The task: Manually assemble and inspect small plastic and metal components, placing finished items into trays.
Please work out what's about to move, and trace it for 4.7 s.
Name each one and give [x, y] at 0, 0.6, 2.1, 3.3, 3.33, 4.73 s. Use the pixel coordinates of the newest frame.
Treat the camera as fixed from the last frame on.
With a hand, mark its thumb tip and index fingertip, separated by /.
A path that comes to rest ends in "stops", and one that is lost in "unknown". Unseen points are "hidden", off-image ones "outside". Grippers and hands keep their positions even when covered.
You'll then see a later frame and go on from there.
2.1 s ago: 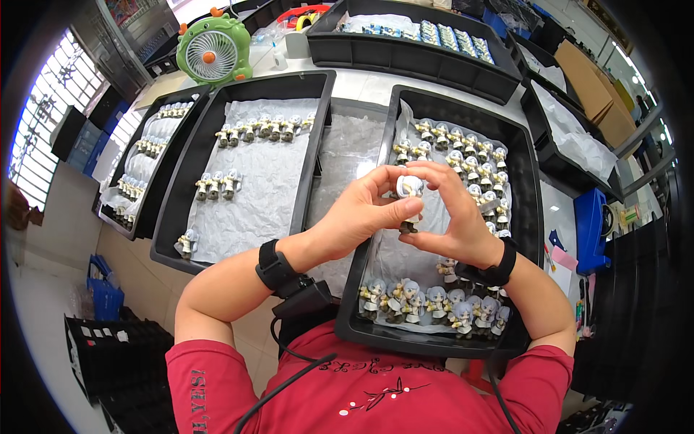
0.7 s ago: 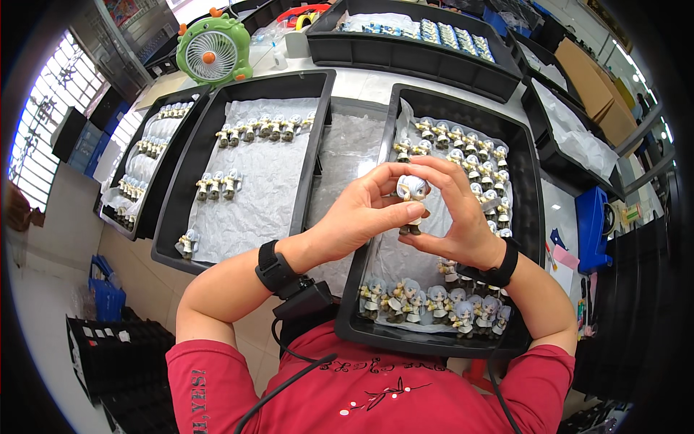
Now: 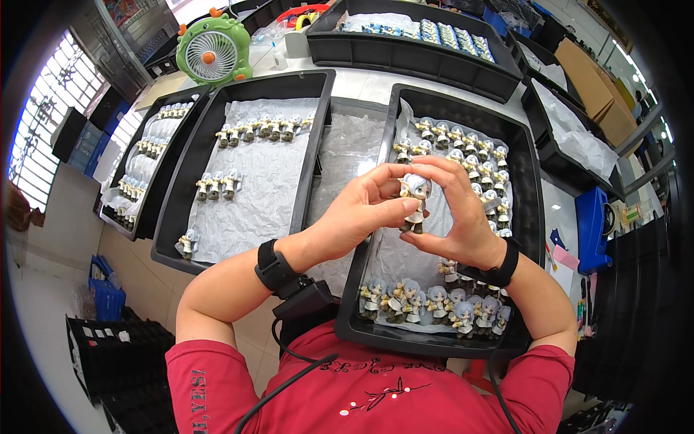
white-haired figurine: [413, 202] [415, 198] [411, 203] [408, 203] [408, 202] [245, 181]
left hand: [412, 203]/[420, 175] [408, 195]/[413, 170] [401, 182]/[418, 174] [413, 195]/[424, 174] [414, 195]/[425, 173] [252, 180]/[248, 160]
right hand: [410, 232]/[415, 169] [410, 230]/[418, 167] [410, 232]/[420, 163] [408, 233]/[414, 165] [410, 233]/[416, 165] [415, 226]/[406, 201]

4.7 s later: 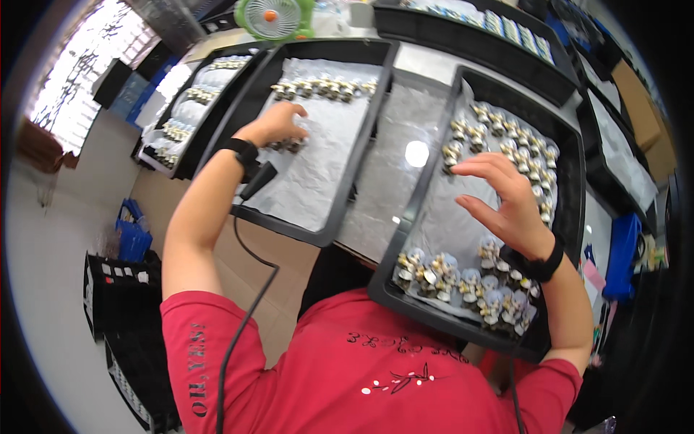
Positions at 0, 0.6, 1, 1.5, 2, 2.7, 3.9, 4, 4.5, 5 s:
white-haired figurine: [444, 275] [446, 263] [481, 191] [475, 168] [479, 171] [477, 172] [480, 161] [480, 161] [474, 168] [472, 172]
left hand: [305, 134]/[304, 115] [489, 160]/[497, 153] [478, 166]/[495, 168] [477, 164]/[485, 144] [473, 148]/[483, 141] [476, 157]/[480, 138] [467, 153]/[479, 138] [467, 151]/[480, 143] [467, 142]/[485, 155] [466, 140]/[492, 155]
right hand: [466, 202]/[462, 174] [450, 282]/[442, 253] [481, 196]/[484, 163] [487, 188]/[495, 138] [464, 207]/[489, 126] [460, 207]/[484, 132] [469, 196]/[498, 134] [468, 197]/[498, 135] [466, 202]/[492, 139] [459, 209]/[486, 140]

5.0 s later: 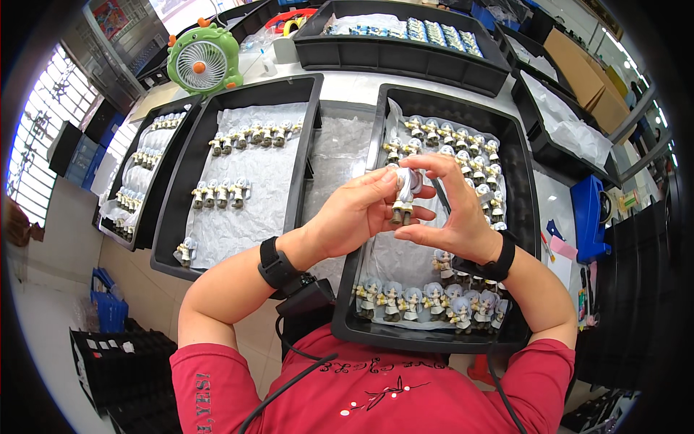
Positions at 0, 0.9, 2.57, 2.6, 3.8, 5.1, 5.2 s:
white-haired figurine: [404, 196] [407, 194] [254, 192] stops
white-haired figurine: [444, 265] [444, 265] [444, 265] [444, 265] [406, 209] [398, 203] [398, 204]
left hand: [392, 166]/[423, 172] [403, 172]/[426, 168] [267, 181]/[259, 160] [272, 172]/[266, 154] [403, 182]/[422, 182] [376, 172]/[409, 178] [375, 173]/[409, 179]
right hand: [400, 234]/[411, 162] [408, 228]/[411, 161] [434, 252]/[434, 228] [435, 254]/[435, 230] [407, 225]/[411, 179] [398, 236]/[396, 173] [397, 237]/[396, 174]

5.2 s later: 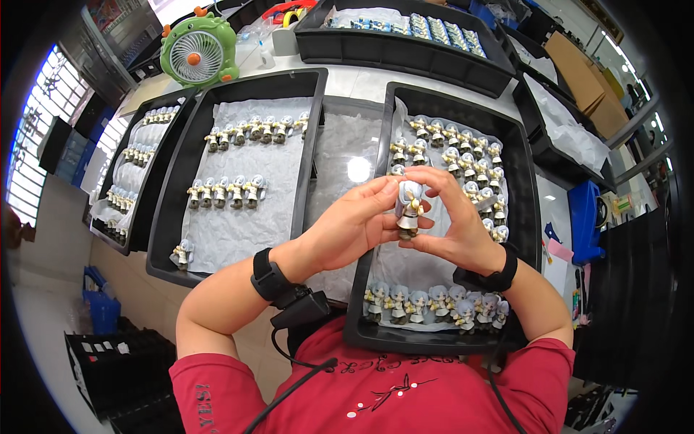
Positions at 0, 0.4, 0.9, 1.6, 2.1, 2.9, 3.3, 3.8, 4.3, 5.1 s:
white-haired figurine: [409, 208] [412, 204] [410, 207] [409, 201] [411, 199] [406, 208] [406, 206] [411, 205] [276, 165] [273, 190]
left hand: [390, 178]/[420, 184] [397, 180]/[419, 180] [416, 211]/[413, 181] [403, 197]/[413, 178] [398, 190]/[414, 177] [395, 184]/[422, 187] [396, 183]/[422, 183] [411, 197]/[426, 179] [285, 166]/[277, 147] [280, 189]/[273, 172]
right hand: [407, 241]/[410, 179] [408, 240]/[414, 175] [416, 237]/[414, 178] [415, 237]/[418, 172] [415, 233]/[421, 171] [408, 246]/[419, 175] [407, 246]/[418, 177] [414, 242]/[420, 175] [424, 211]/[432, 156] [415, 242]/[407, 217]

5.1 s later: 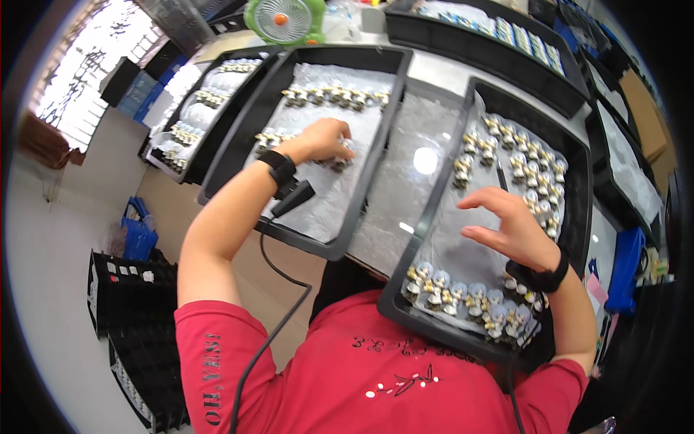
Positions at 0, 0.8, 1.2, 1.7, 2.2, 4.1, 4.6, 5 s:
white-haired figurine: [436, 290] [446, 278] [476, 203] [477, 182] [480, 185] [476, 182] [481, 179] [483, 177]
left hand: [348, 156]/[344, 138] [485, 158]/[490, 151] [479, 176]/[493, 190] [471, 161]/[489, 162] [469, 158]/[489, 167] [484, 195]/[479, 161] [483, 185]/[485, 154] [473, 167]/[491, 156]
right hand: [469, 233]/[466, 207] [454, 279]/[458, 259] [492, 209]/[495, 184] [461, 229]/[485, 153] [462, 222]/[484, 157] [465, 215]/[483, 157] [472, 212]/[493, 153] [469, 216]/[498, 152]

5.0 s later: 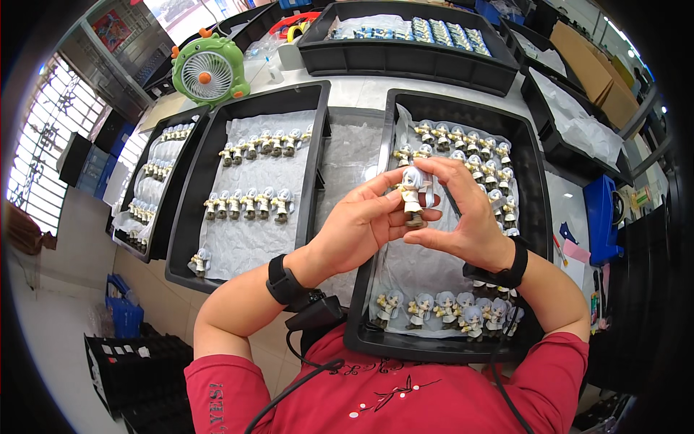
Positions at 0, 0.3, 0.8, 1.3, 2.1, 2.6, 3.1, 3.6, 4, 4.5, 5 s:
white-haired figurine: [412, 196] [413, 197] [415, 199] [411, 202] [413, 203] [415, 199] [415, 197] [401, 203] [288, 158] [314, 186] [314, 193]
left hand: [400, 189]/[420, 170] [401, 192]/[425, 175] [401, 190]/[425, 179] [397, 182]/[425, 179] [400, 185]/[425, 186] [407, 198]/[426, 177] [412, 202]/[418, 170] [420, 209]/[416, 178] [299, 163]/[291, 146] [314, 204]/[309, 181] [309, 222]/[319, 181]
right hand: [410, 236]/[422, 166] [411, 237]/[425, 166] [412, 235]/[425, 166] [415, 232]/[420, 172] [414, 241]/[420, 171] [416, 238]/[422, 167] [418, 234]/[421, 166] [425, 233]/[417, 184] [434, 210]/[431, 162] [438, 204]/[430, 174] [436, 205]/[428, 179]

